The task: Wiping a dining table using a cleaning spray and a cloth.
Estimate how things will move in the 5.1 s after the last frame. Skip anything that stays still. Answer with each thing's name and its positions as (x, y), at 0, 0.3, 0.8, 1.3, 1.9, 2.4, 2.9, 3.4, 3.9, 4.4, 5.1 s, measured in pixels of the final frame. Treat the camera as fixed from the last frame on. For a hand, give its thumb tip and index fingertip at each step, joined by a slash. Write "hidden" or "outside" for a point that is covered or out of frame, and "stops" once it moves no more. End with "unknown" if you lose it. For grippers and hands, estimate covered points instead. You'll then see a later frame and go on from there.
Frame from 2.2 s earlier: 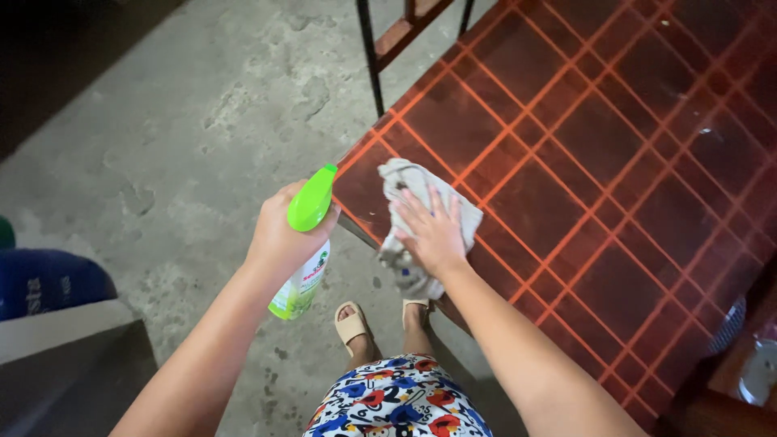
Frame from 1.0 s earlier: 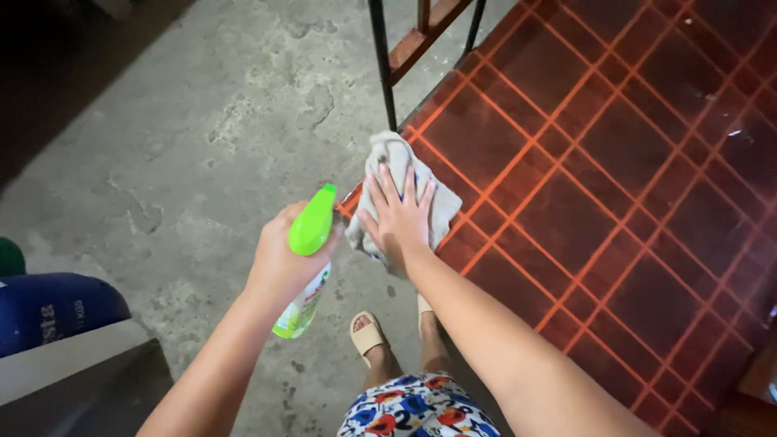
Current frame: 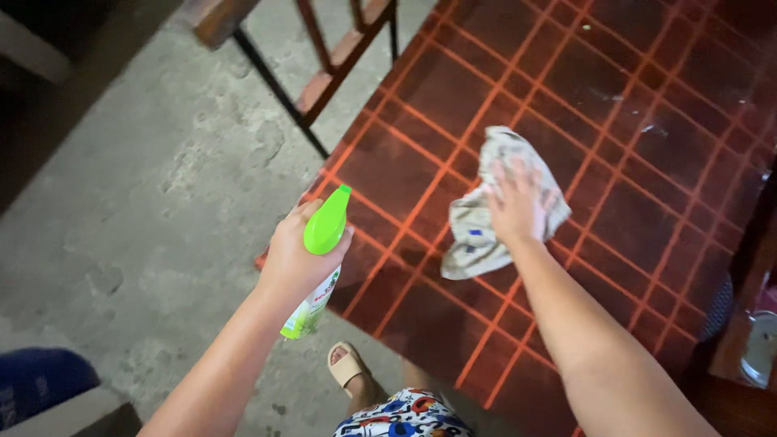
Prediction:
spray bottle with green trigger head: (317, 269) (379, 225) (355, 198) (262, 195) (247, 174) (325, 118) (385, 63) (369, 45) outside outside outside
light grey cleaning cloth: (505, 206) (597, 230) (594, 199) (455, 191) (387, 213) (407, 200) (402, 200) (405, 208) (429, 204) (438, 182) (497, 53)
left hand: (349, 229)/(337, 217) (413, 189)/(398, 183) (386, 157)/(371, 144) (300, 159)/(291, 151) (295, 163)/(299, 143) (377, 122)/(390, 110) (411, 76)/(422, 62) (432, 46)/(436, 40) (475, 13)/(485, 4) outside outside
right hand: (486, 191)/(495, 162) (586, 213)/(606, 189) (580, 171)/(609, 155) (431, 172)/(456, 143) (362, 186)/(406, 166) (400, 175)/(439, 173) (401, 170)/(444, 180) (418, 177)/(457, 202) (444, 177)/(477, 210) (459, 154)/(488, 188) (520, 30)/(542, 62)

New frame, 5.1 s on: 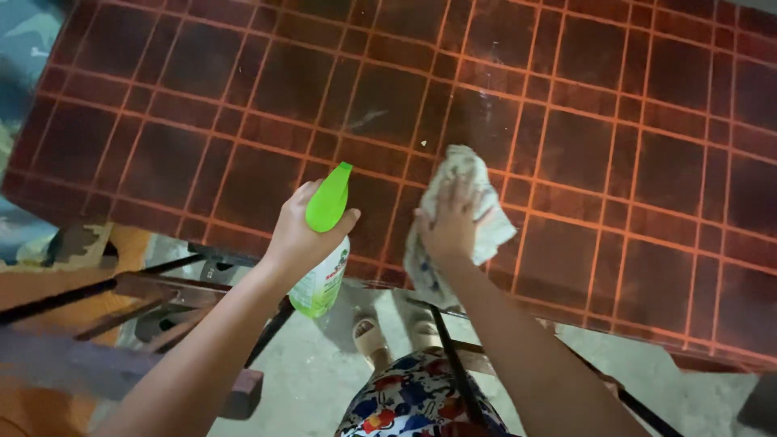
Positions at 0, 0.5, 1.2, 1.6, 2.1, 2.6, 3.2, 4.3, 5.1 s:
spray bottle with green trigger head: (323, 248) (339, 229) (307, 196) (258, 182) (247, 164) (317, 152) (334, 94) (337, 70) (396, 47)
light grey cleaning cloth: (455, 225) (482, 238) (544, 274) (450, 209) (355, 165) (472, 208) (535, 165) (495, 120) (600, 126)
left hand: (354, 215)/(340, 196) (369, 198)/(353, 183) (341, 172)/(328, 153) (294, 164)/(286, 148) (280, 149)/(283, 130) (352, 136)/(346, 121) (363, 66)/(353, 53) (376, 43)/(363, 38) (443, 19)/(427, 15)
right hand: (419, 209)/(448, 177) (449, 237)/(464, 201) (521, 254)/(560, 241) (427, 181)/(457, 161) (321, 152)/(339, 124) (463, 185)/(486, 163) (520, 136)/(550, 120) (485, 99)/(500, 76) (593, 94)/(624, 84)

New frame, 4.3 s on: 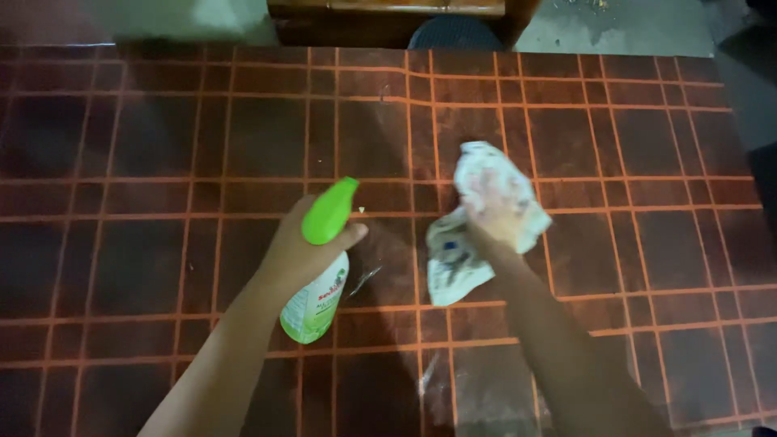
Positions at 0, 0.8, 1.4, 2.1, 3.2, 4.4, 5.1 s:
spray bottle with green trigger head: (319, 267) (378, 217) (296, 220) (235, 254) (198, 395) outside outside
light grey cleaning cloth: (483, 222) (583, 200) (425, 146) (370, 108) (372, 290) (306, 379) (277, 385)
left hand: (360, 229)/(338, 214) (425, 179)/(401, 170) (329, 168)/(287, 158) (260, 203)/(244, 198) (245, 345)/(238, 323) outside outside
right hand: (467, 203)/(475, 175) (569, 171)/(593, 154) (390, 129)/(402, 100) (331, 104)/(335, 74) (335, 287)/(332, 258) (275, 376)/(303, 334) (255, 373)/(281, 333)

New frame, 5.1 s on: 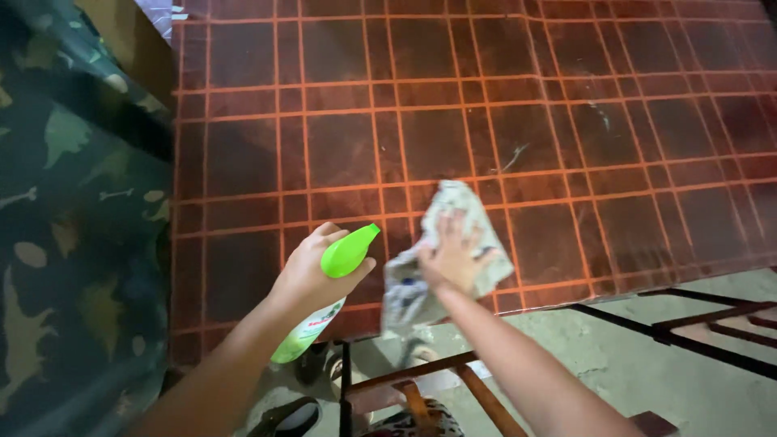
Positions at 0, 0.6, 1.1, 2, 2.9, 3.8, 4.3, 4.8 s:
spray bottle with green trigger head: (322, 297) (368, 253) (359, 235) (217, 229) (277, 196) (264, 68) (198, 37) (119, 35)
light grey cleaning cloth: (447, 255) (548, 253) (537, 208) (342, 194) (474, 219) (476, 126) (423, 50) (278, 39)
left hand: (372, 264)/(363, 253) (413, 219)/(395, 204) (402, 193)/(384, 189) (261, 191)/(253, 180) (320, 156)/(315, 151) (309, 36)/(304, 42) outside outside/(142, 1)
right hand: (426, 248)/(446, 212) (537, 232)/(567, 212) (523, 188)/(550, 167) (312, 177)/(319, 151) (461, 193)/(485, 176) (466, 98)/(491, 86) (400, 30)/(416, 8) (241, 17)/outside

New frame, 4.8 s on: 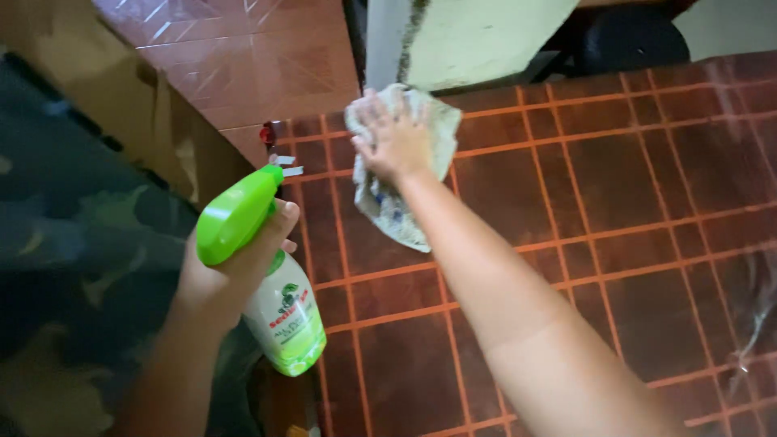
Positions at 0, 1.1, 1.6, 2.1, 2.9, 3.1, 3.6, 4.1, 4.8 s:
spray bottle with green trigger head: (270, 279) (306, 398) outside outside outside outside outside outside outside
light grey cleaning cloth: (401, 160) (373, 311) (495, 242) (656, 328) (514, 344) (431, 347) (401, 432) (591, 416) outside
left hand: (288, 211)/(284, 205) (335, 325)/(332, 302) (371, 363)/(359, 345) (454, 404)/(426, 362) outside outside outside outside outside
right hand: (356, 140)/(358, 103) (328, 332)/(313, 296) (459, 230)/(458, 195) (627, 303)/(638, 267) (470, 327)/(488, 287) (384, 340)/(395, 296) outside/(352, 391) (552, 400)/(557, 359) outside

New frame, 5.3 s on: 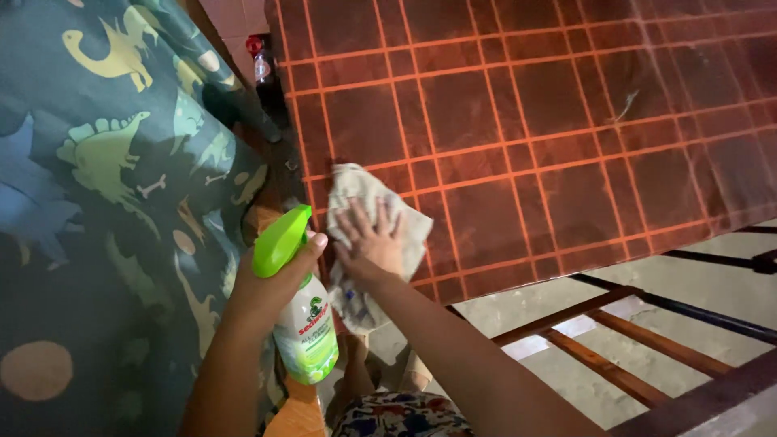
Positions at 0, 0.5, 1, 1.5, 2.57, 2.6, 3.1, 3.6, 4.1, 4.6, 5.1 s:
spray bottle with green trigger head: (300, 299) (314, 292) (385, 298) (423, 317) (448, 303) (448, 303) (455, 278) (430, 249) (434, 275) (471, 297) (489, 290)
light grey cleaning cloth: (373, 243) (363, 281) (464, 256) (594, 234) (601, 182) (595, 184) (595, 198) (573, 151) (493, 208) (518, 261) (647, 214)
left hand: (320, 240)/(312, 240) (338, 237)/(327, 234) (419, 246)/(405, 241) (467, 264)/(454, 266) (497, 250)/(482, 231) (497, 250)/(483, 231) (499, 240)/(489, 226) (470, 210)/(462, 199) (470, 235)/(459, 227) (508, 253)/(494, 245) (527, 251)/(513, 243)
right hand: (339, 244)/(341, 209) (317, 316)/(299, 274) (476, 297)/(432, 278) (603, 252)/(583, 225) (637, 192)/(627, 191) (631, 194)/(623, 197) (567, 191)/(604, 166) (554, 145)/(561, 123) (477, 225)/(458, 209) (523, 292)/(497, 293) (619, 207)/(622, 186)

